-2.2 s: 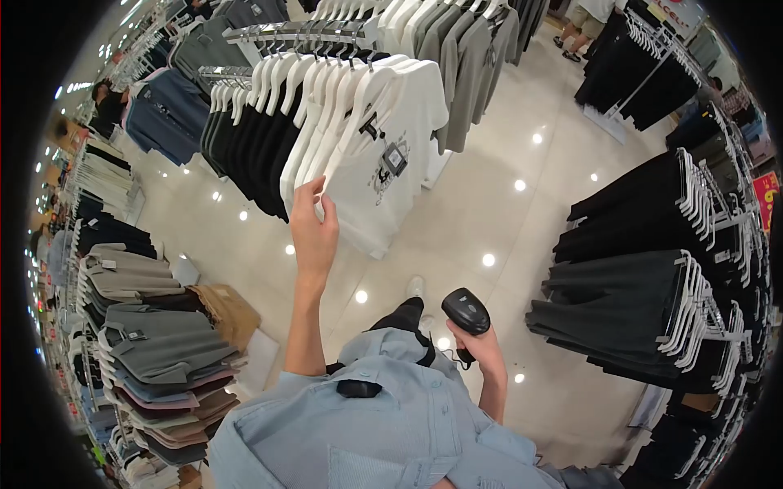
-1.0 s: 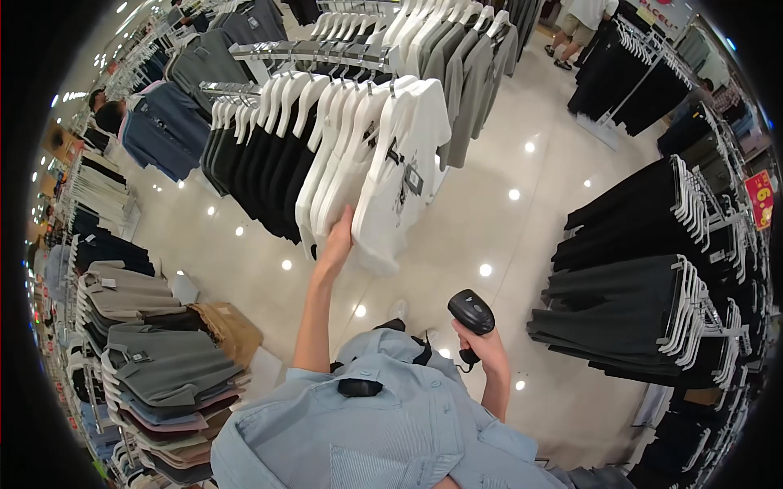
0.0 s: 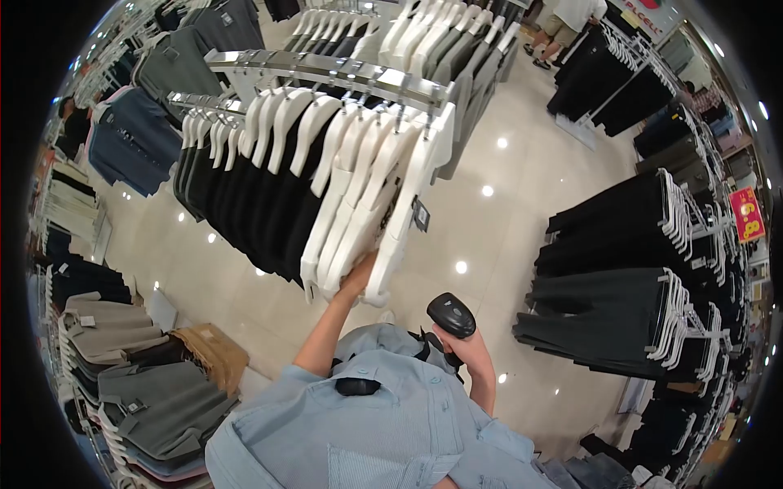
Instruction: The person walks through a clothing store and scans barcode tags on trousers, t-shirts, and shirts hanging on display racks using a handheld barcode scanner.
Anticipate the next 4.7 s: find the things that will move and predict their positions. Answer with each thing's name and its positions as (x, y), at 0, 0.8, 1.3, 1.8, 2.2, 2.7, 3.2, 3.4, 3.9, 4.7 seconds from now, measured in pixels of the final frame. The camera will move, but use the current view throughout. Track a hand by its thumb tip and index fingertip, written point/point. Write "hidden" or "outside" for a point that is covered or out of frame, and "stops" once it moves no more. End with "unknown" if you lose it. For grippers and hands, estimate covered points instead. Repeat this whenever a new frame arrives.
black handheld barcode scanner: (451, 317) (420, 321) (416, 334) (417, 338) (416, 337) (408, 340) (409, 344) (412, 345) (413, 347) (418, 351)
left hand: (385, 256)/(388, 249) (386, 308)/(385, 295) (359, 308)/(346, 287) (341, 279)/(320, 269) (335, 278)/(330, 269) (315, 287)/(302, 271) (316, 261)/(283, 234) (325, 263)/(296, 242) (318, 269)/(302, 240) (318, 274)/(308, 247)
right hand: (435, 328)/(441, 331) (406, 336)/(416, 338) (405, 349)/(417, 350) (407, 353)/(417, 353) (405, 354)/(413, 354) (399, 357)/(409, 356) (399, 361)/(409, 360) (402, 362)/(411, 360) (403, 364)/(412, 361) (408, 369)/(416, 365)

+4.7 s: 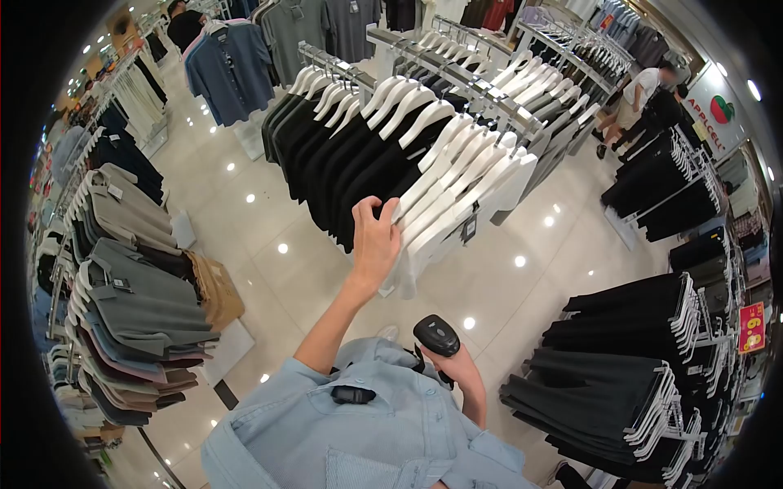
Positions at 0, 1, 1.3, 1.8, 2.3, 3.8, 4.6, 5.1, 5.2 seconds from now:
black handheld barcode scanner: (437, 336) (459, 359) (468, 366) (476, 368) (461, 363) (300, 346) (261, 328) (279, 283) (292, 273)
left hand: (391, 226)/(395, 200) (415, 252)/(406, 229) (416, 273)/(409, 248) (411, 288)/(408, 270) (394, 298)/(399, 293) (277, 312)/(279, 302) (245, 313)/(244, 304) (257, 269)/(255, 264) (266, 253)/(265, 248)
right hand: (423, 348)/(429, 350) (445, 371)/(453, 376) (452, 378)/(459, 383) (462, 379)/(467, 382) (447, 375)/(453, 378) (288, 358)/(299, 360) (253, 342)/(262, 338) (270, 298)/(279, 295) (281, 287)/(289, 285)

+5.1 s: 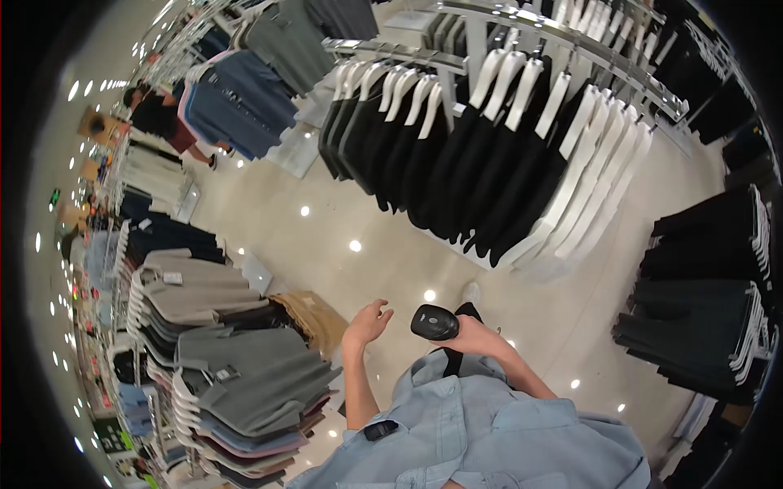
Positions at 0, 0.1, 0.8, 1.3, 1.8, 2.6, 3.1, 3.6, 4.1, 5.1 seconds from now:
black handheld barcode scanner: (434, 323) (444, 308) (452, 251) (432, 230) (409, 202) (439, 205) (444, 262) (469, 295) (473, 295) (483, 299)
black t-shirt on white hanger: (440, 159) (440, 159) (440, 159) (440, 159) (453, 158) (454, 152) (454, 157) (454, 157) (472, 123) (473, 156)
left hand: (391, 311)/(383, 303) (398, 291)/(390, 284) (435, 191)/(430, 180) (452, 171)/(444, 159) (424, 151)/(427, 145) (423, 162)/(418, 163) (432, 166)/(425, 155) (475, 125)/(459, 121) (495, 117)/(483, 97) (496, 118)/(474, 84)
right hand: (433, 345)/(437, 335) (442, 328)/(444, 320) (449, 269)/(453, 266) (428, 244)/(433, 241) (401, 213)/(412, 207) (424, 214)/(436, 218) (434, 277)/(443, 268) (455, 309)/(464, 306) (458, 308)/(467, 303) (469, 310)/(477, 311)

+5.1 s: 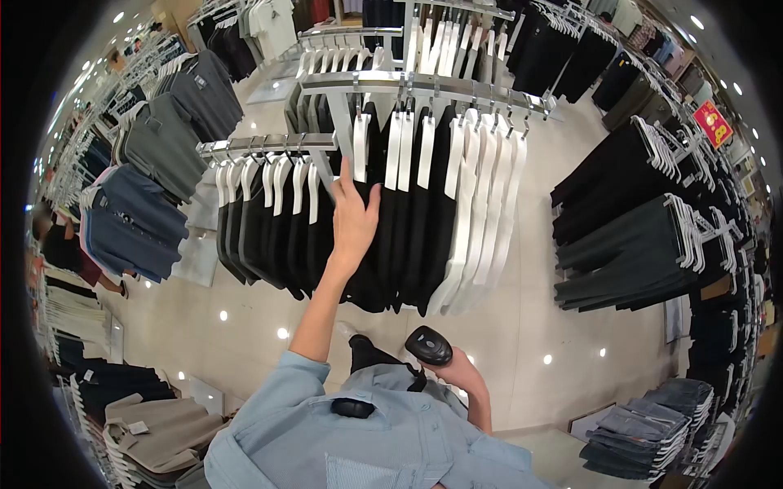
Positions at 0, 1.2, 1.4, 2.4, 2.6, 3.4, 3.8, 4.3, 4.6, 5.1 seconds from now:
black handheld barcode scanner: (428, 346) (420, 355) (427, 358) (396, 345) (393, 359) (387, 367) (384, 343) (382, 333) (378, 338) (370, 344)
black t-shirt on white hanger: (367, 226) (359, 264) (346, 315) (315, 362) (332, 374) (348, 390) (342, 381) (346, 372) (337, 369) (336, 366)
left hand: (378, 186)/(349, 160) (357, 238)/(346, 226) (336, 284)/(331, 270) (294, 393)/(282, 356) (327, 388)/(310, 355) (349, 395)/(339, 374) (344, 394)/(333, 371) (348, 389)/(336, 363) (336, 384)/(327, 361) (336, 382)/(326, 357)
right hand: (420, 362)/(427, 359) (412, 371)/(418, 363) (420, 375)/(425, 368) (388, 362)/(398, 361) (393, 374)/(398, 368) (387, 381)/(400, 380) (376, 358)/(386, 360) (371, 353)/(371, 346) (369, 359)/(372, 352) (368, 361)/(372, 355)

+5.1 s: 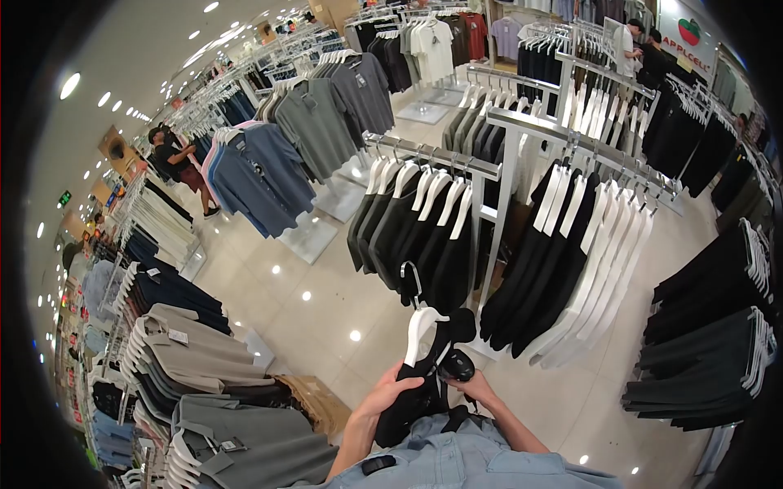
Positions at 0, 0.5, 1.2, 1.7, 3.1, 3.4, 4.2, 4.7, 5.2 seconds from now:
black handheld barcode scanner: (458, 366) (464, 376) (462, 382) (466, 384) (490, 346) (491, 340) (488, 351) (496, 367) (500, 380)
black t-shirt on white hanger: (422, 370) (425, 372) (427, 377) (432, 374) (476, 278) (483, 260) (487, 258) (493, 261) (498, 256)
left hand: (423, 380)/(421, 356) (425, 385)/(423, 359) (427, 389)/(424, 364) (433, 386)/(431, 361) (496, 265)/(494, 242) (506, 235)/(507, 220) (511, 233)/(510, 211) stops
right hand: (448, 379)/(454, 377) (459, 389)/(470, 392) (457, 396)/(472, 402) (460, 398)/(473, 404) (480, 356)/(488, 368) (480, 348)/(485, 361) (478, 361)/(484, 369) (485, 378)/(490, 385) (489, 390)/(496, 398)

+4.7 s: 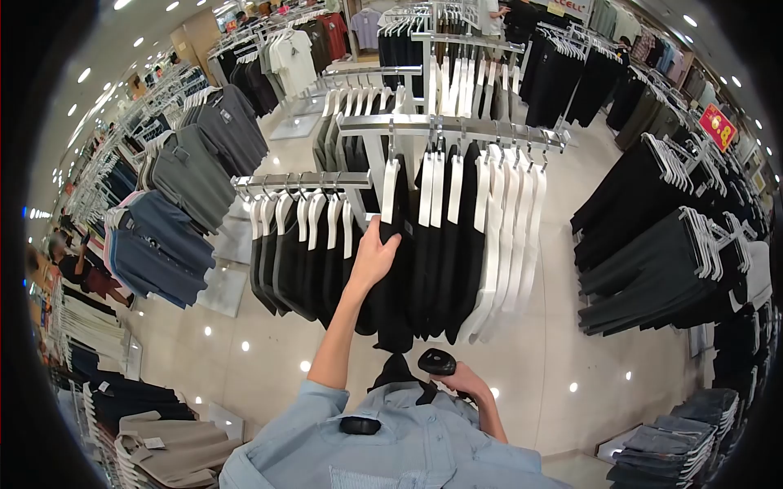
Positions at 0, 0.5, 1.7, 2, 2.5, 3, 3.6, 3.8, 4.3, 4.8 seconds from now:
black handheld barcode scanner: (437, 362) (446, 372) (462, 382) (460, 383) (459, 388) (457, 391) (434, 402) (422, 404) (410, 401) (369, 409)
left hand: (397, 234)/(391, 216) (403, 233)/(391, 218) (414, 269)/(399, 258) (443, 288)/(441, 269) (438, 296)/(444, 275) (462, 294)/(450, 272) (384, 391)/(379, 386) (357, 422)/(349, 421) (363, 402)/(358, 398) (329, 403)/(325, 397)
right hand: (431, 376)/(440, 379) (440, 386)/(452, 389) (458, 395)/(463, 396) (457, 397)/(461, 397) (457, 402)/(461, 403) (456, 407)/(461, 406) (434, 417)/(441, 412) (423, 419)/(430, 413) (410, 416)/(424, 414) (369, 423)/(380, 423)

